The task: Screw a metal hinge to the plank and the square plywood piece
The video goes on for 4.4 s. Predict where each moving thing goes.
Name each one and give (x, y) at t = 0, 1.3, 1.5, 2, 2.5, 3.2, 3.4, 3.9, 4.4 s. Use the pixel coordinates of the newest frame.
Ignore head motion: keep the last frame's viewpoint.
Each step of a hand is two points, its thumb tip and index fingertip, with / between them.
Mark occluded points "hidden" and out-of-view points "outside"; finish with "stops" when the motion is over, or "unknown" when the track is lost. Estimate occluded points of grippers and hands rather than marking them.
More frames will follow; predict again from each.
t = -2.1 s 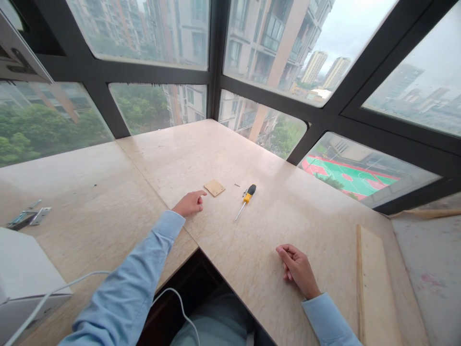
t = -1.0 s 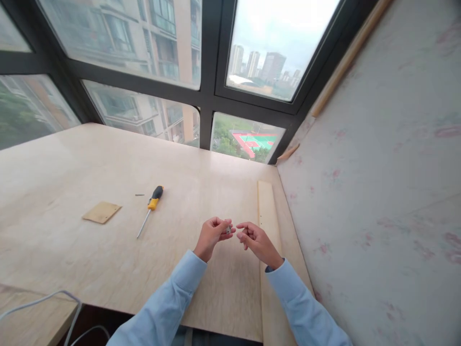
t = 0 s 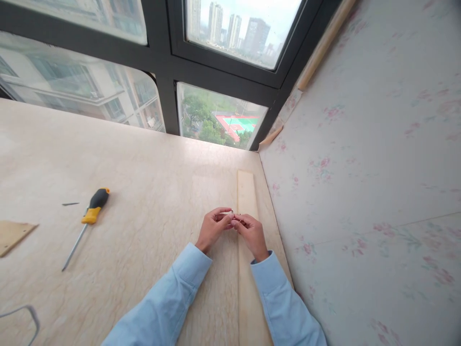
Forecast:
left hand: (234, 215)/(232, 210) (233, 217)/(233, 211) (233, 216)/(233, 211) (232, 216)/(232, 211) (234, 219)/(239, 211) (237, 221)/(238, 219) (236, 221)/(235, 220) (239, 225)/(235, 213) (238, 229)/(238, 212)
right hand: (232, 221)/(230, 216) (233, 221)/(231, 216) (234, 221)/(232, 216) (237, 218)/(236, 211) (236, 219)/(233, 211) (237, 219)/(237, 213) (238, 219)/(238, 213) (243, 218)/(241, 214) (245, 219)/(243, 214)

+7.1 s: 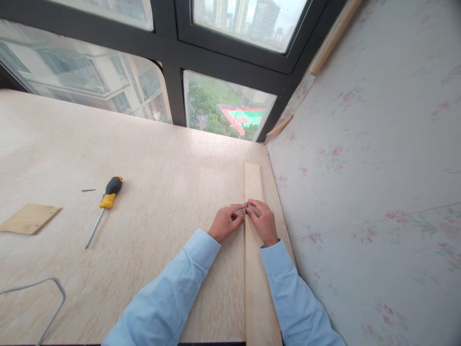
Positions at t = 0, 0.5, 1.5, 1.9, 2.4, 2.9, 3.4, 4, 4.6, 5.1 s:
left hand: (242, 217)/(247, 208) (242, 218)/(248, 209) (243, 216)/(249, 209) (243, 216)/(249, 209) (243, 215)/(249, 209) (243, 216)/(248, 209) (243, 217)/(247, 208) (235, 232)/(238, 219) unknown
right hand: (249, 208)/(247, 202) (248, 208)/(246, 203) (248, 208)/(245, 201) (248, 212)/(245, 201) (249, 212)/(246, 202) (249, 212)/(247, 202) (250, 211)/(249, 201) (217, 201)/(218, 194) (83, 193)/(86, 195) (80, 197)/(83, 199)

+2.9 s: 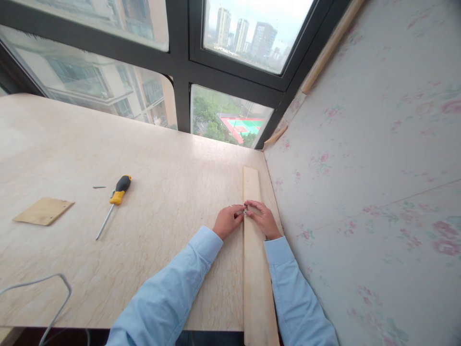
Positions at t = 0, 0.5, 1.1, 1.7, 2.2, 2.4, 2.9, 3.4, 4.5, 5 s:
small dark screw: (99, 187) (99, 187) (99, 187) (99, 187) (101, 189) (101, 189) (183, 195) (249, 199) (247, 201) (247, 204)
left hand: (242, 215)/(247, 209) (242, 216)/(246, 208) (234, 230)/(238, 218) unknown
right hand: (248, 211)/(246, 203) (248, 210)/(247, 201) (220, 198)/(220, 193) (97, 189)/(98, 192) (93, 193)/(95, 195) (93, 193)/(91, 192) (213, 195)/(214, 192) (248, 200)/(250, 197) (249, 204)/(246, 200) (249, 205)/(245, 203)

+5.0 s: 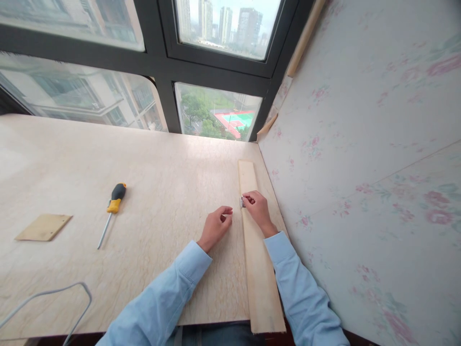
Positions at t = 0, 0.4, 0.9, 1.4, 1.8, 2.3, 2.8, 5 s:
small metal hinge: (243, 203) (243, 203) (243, 203) (245, 199) (244, 198) (239, 202) (233, 209) hidden
yellow and black screwdriver: (113, 207) (113, 207) (113, 207) (113, 207) (113, 207) (113, 207) (113, 207) (199, 188)
long wooden plank: (256, 235) (256, 235) (256, 235) (256, 235) (256, 235) (255, 237) (248, 244) (247, 243)
left hand: (232, 217)/(233, 211) (242, 214)/(240, 213) (244, 209)/(244, 211) (251, 201)/(248, 206) (251, 201)/(247, 205) (245, 204)/(242, 209) (239, 213)/(236, 218) unknown
right hand: (245, 198)/(242, 197) (246, 198)/(242, 198) (250, 196)/(246, 198) (251, 197)/(247, 197) (250, 197)/(247, 199) (245, 199)/(243, 202) (240, 206)/(239, 209) (199, 174)/(194, 182)

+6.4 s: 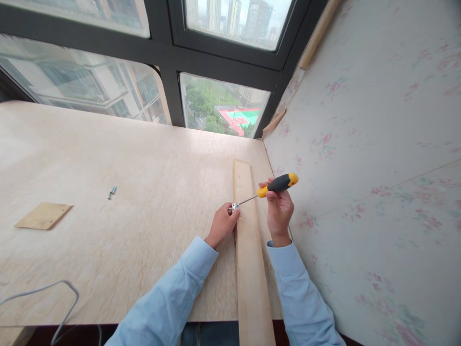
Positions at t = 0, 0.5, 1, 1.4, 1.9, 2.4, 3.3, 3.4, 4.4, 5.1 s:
yellow and black screwdriver: (265, 191) (265, 192) (265, 192) (262, 192) (259, 187) (262, 190) (258, 190) (258, 194) stops
right hand: (269, 191)/(267, 184) (272, 190)/(271, 181) (272, 190)/(270, 181) (267, 190)/(269, 183) (259, 188)/(263, 169) (259, 189)/(261, 162) (249, 194)/(259, 174) (253, 200)/(255, 172) (250, 199)/(253, 176) (254, 195)/(254, 175)

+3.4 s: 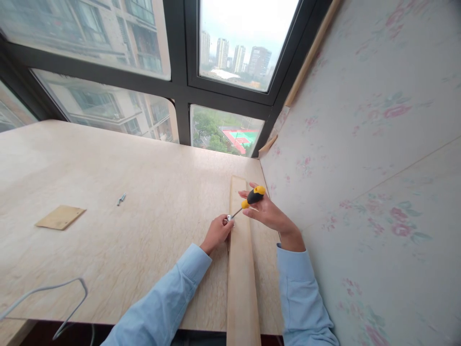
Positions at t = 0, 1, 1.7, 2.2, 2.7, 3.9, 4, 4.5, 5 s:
yellow and black screwdriver: (246, 203) (245, 203) (246, 202) (246, 204) (246, 202) (249, 202) (255, 197) (261, 209) (258, 218)
right hand: (244, 209)/(247, 186) (241, 208)/(245, 189) (245, 205)/(246, 188) (245, 206)/(247, 191) (245, 206)/(248, 187) (245, 204)/(248, 194) (247, 200)/(254, 195) (253, 205)/(259, 207) (252, 217)/(257, 219)

